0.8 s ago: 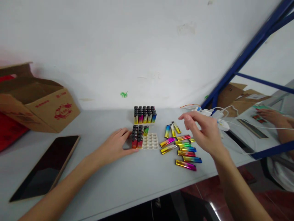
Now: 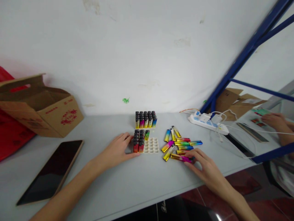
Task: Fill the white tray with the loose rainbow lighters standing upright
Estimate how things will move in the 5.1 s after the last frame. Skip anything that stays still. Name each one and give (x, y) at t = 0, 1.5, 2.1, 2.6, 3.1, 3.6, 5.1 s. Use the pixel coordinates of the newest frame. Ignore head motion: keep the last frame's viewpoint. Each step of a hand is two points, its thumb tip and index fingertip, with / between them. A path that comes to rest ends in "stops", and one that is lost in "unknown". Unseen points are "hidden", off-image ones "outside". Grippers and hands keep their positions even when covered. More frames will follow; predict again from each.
magenta and gold lighter: (181, 158) (158, 127) (157, 128) (150, 135) (149, 136) stops
silver and gold lighter: (177, 132) (177, 132) (177, 132) (177, 132) (177, 132) (177, 132) (156, 127)
right hand: (185, 160)/(183, 157) (150, 125)/(157, 136) (149, 126)/(154, 134) (148, 134)/(153, 139) (146, 139)/(152, 141) (173, 124)/(174, 123) (152, 126)/(154, 134)

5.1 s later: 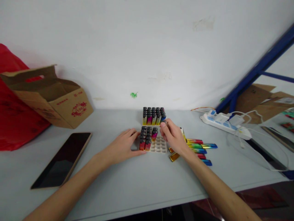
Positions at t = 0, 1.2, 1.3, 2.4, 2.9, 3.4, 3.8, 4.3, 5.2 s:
silver and gold lighter: (165, 125) (154, 139) (154, 139) (154, 139) (154, 139) (154, 139) (154, 139) (154, 139) hidden
blue and gold lighter: (181, 132) (181, 132) (178, 135) (172, 119) (171, 128) (168, 127) (170, 128) (162, 137) (154, 142)
right hand: (160, 124)/(162, 132) (172, 121)/(174, 129) (177, 126)/(180, 129) (165, 119)/(166, 124) (162, 126)/(170, 135) (158, 125)/(165, 134) (161, 125)/(166, 133) (156, 136)/(168, 143) (150, 144)/(162, 149)

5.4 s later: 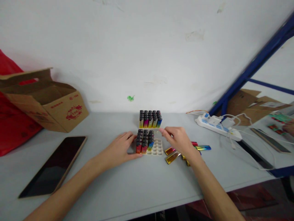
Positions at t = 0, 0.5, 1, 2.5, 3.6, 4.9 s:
silver and gold lighter: (176, 134) (172, 129) (165, 129) (154, 147) (150, 149) (150, 149)
magenta and gold lighter: (170, 150) (170, 150) (170, 150) hidden (171, 149) (160, 121)
right hand: (160, 129)/(165, 139) (168, 129)/(168, 128) (159, 127)/(163, 136) (149, 152)/(153, 150) (174, 146)/(172, 142) (155, 121)/(158, 127)

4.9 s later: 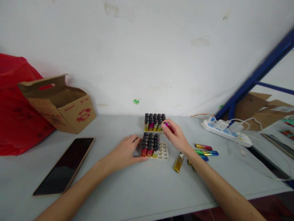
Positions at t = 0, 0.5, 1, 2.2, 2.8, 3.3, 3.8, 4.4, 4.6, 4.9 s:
magenta and gold lighter: (167, 125) (170, 134) (170, 135) stops
right hand: (161, 125)/(163, 130) (163, 133)/(170, 140) (163, 135)/(170, 141) (163, 136)/(169, 143) (161, 136)/(169, 144) (164, 136)/(171, 143) (164, 137)/(170, 143) (163, 137)/(170, 143) (162, 137)/(169, 143) (163, 139)/(169, 143)

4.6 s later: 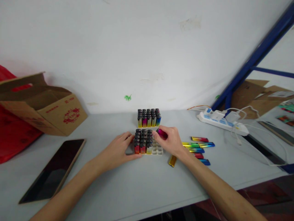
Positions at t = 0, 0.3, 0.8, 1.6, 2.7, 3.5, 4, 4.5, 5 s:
magenta and gold lighter: (162, 133) (162, 133) (159, 126) (154, 135) stops
silver and gold lighter: (173, 160) (173, 160) (173, 160) (173, 160) (173, 160) (169, 138) (165, 121) (162, 126) (164, 133)
right hand: (154, 133)/(163, 139) (157, 135)/(163, 139) (155, 127)/(158, 132) (157, 139)/(158, 140) (174, 160)/(167, 146) (168, 148)/(164, 139) (161, 121)/(161, 114) (158, 126)/(163, 133) (157, 133)/(164, 140)

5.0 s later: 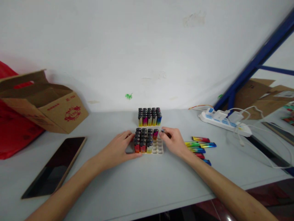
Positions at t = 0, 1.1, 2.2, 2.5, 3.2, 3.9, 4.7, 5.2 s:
silver and gold lighter: (164, 132) (160, 135) (155, 138) stops
blue and gold lighter: (208, 145) (208, 145) hidden hidden (192, 132) (170, 117) (168, 130) (163, 130)
red and gold lighter: (201, 139) (201, 139) (197, 133) (186, 129) (180, 128) stops
green and gold lighter: (192, 144) hidden (179, 138) (169, 136) (169, 135) (169, 135) hidden hidden
red and gold lighter: (199, 156) hidden (181, 148) (171, 144) (174, 144) (174, 144) hidden hidden
blue and gold lighter: (207, 162) hidden (185, 154) (175, 150) (178, 149) stops
right hand: (157, 133)/(165, 140) (155, 137)/(162, 141) (179, 143)/(175, 133) (170, 138)/(167, 129) (194, 134)/(192, 131) (165, 115)/(164, 119) (159, 127)/(166, 136) (158, 130)/(168, 138)

